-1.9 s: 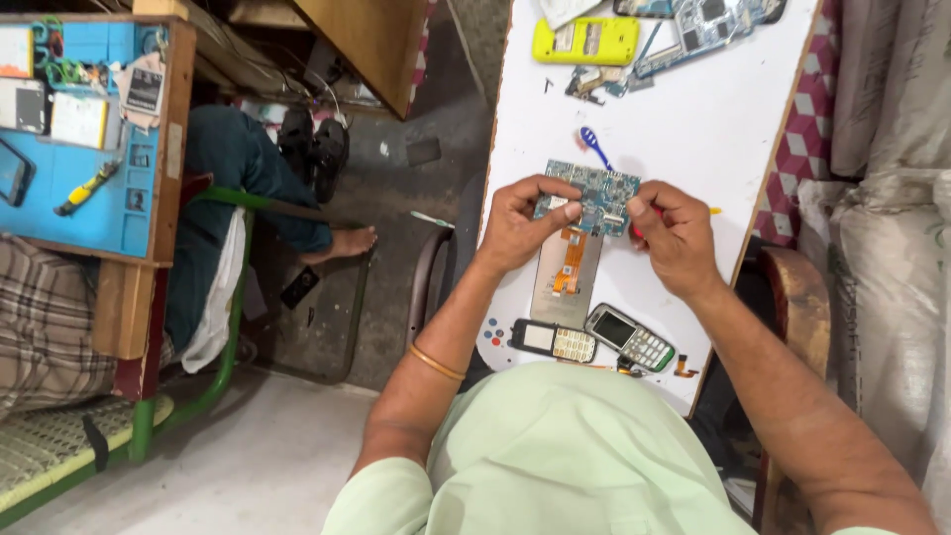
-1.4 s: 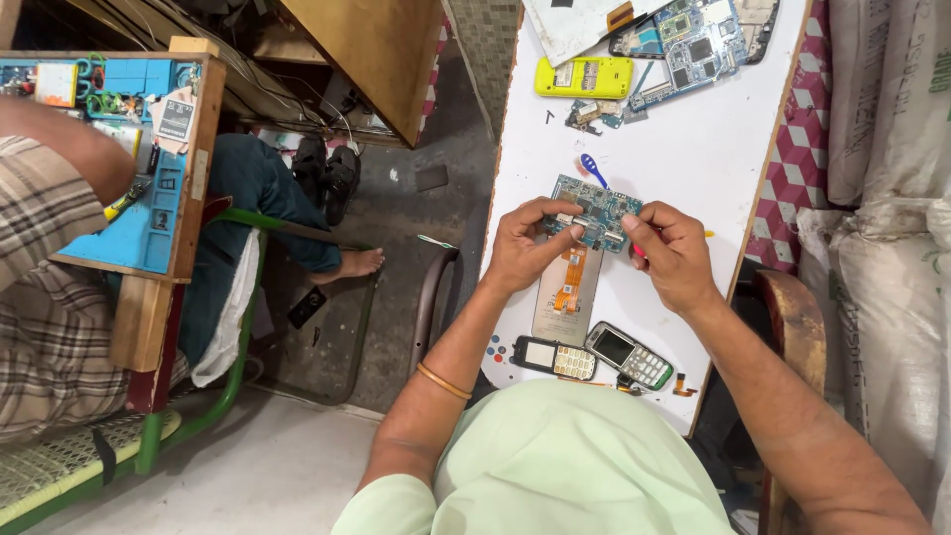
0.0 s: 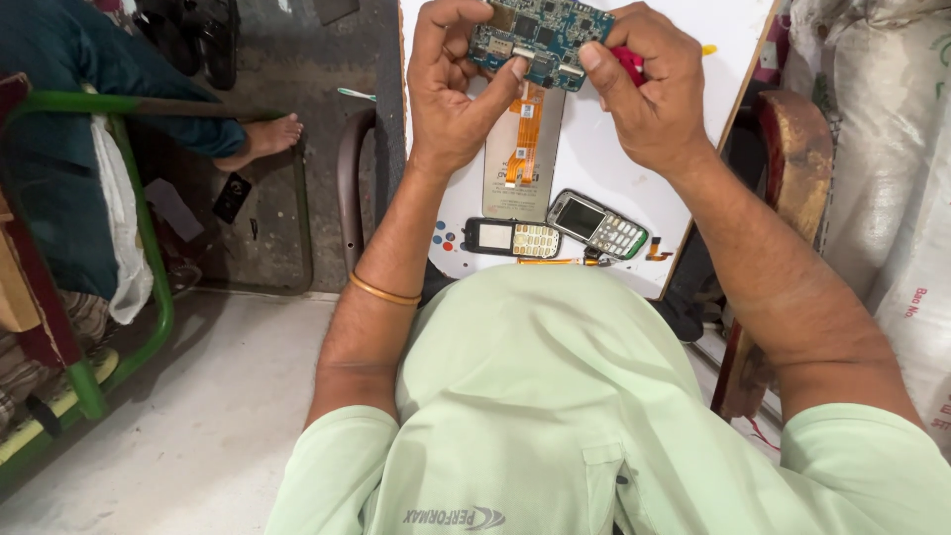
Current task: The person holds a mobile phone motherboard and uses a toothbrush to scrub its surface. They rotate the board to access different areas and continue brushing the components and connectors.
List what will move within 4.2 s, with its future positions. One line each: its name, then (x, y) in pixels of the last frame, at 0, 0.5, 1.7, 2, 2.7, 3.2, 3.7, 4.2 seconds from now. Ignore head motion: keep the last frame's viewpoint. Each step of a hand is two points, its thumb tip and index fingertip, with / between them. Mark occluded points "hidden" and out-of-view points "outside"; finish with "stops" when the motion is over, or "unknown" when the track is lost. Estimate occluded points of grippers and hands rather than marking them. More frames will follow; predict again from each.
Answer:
blue phone motherboard: (541, 37) (534, 52) (531, 57) (529, 60) (541, 62) stops
left hand: (518, 63)/(486, 15) (515, 65)/(477, 3) (466, 38)/(478, 60) (456, 33)/(462, 74) (478, 39)/(479, 45) (480, 39)/(475, 69) (534, 57)/(501, 68) (525, 60)/(502, 68)
right hand: (586, 54)/(595, 75) (596, 53)/(599, 81) (596, 50)/(587, 59) (591, 62)/(586, 71) (583, 61)/(585, 80) (601, 55)/(602, 79) (609, 47)/(608, 83) (591, 55)/(599, 75)

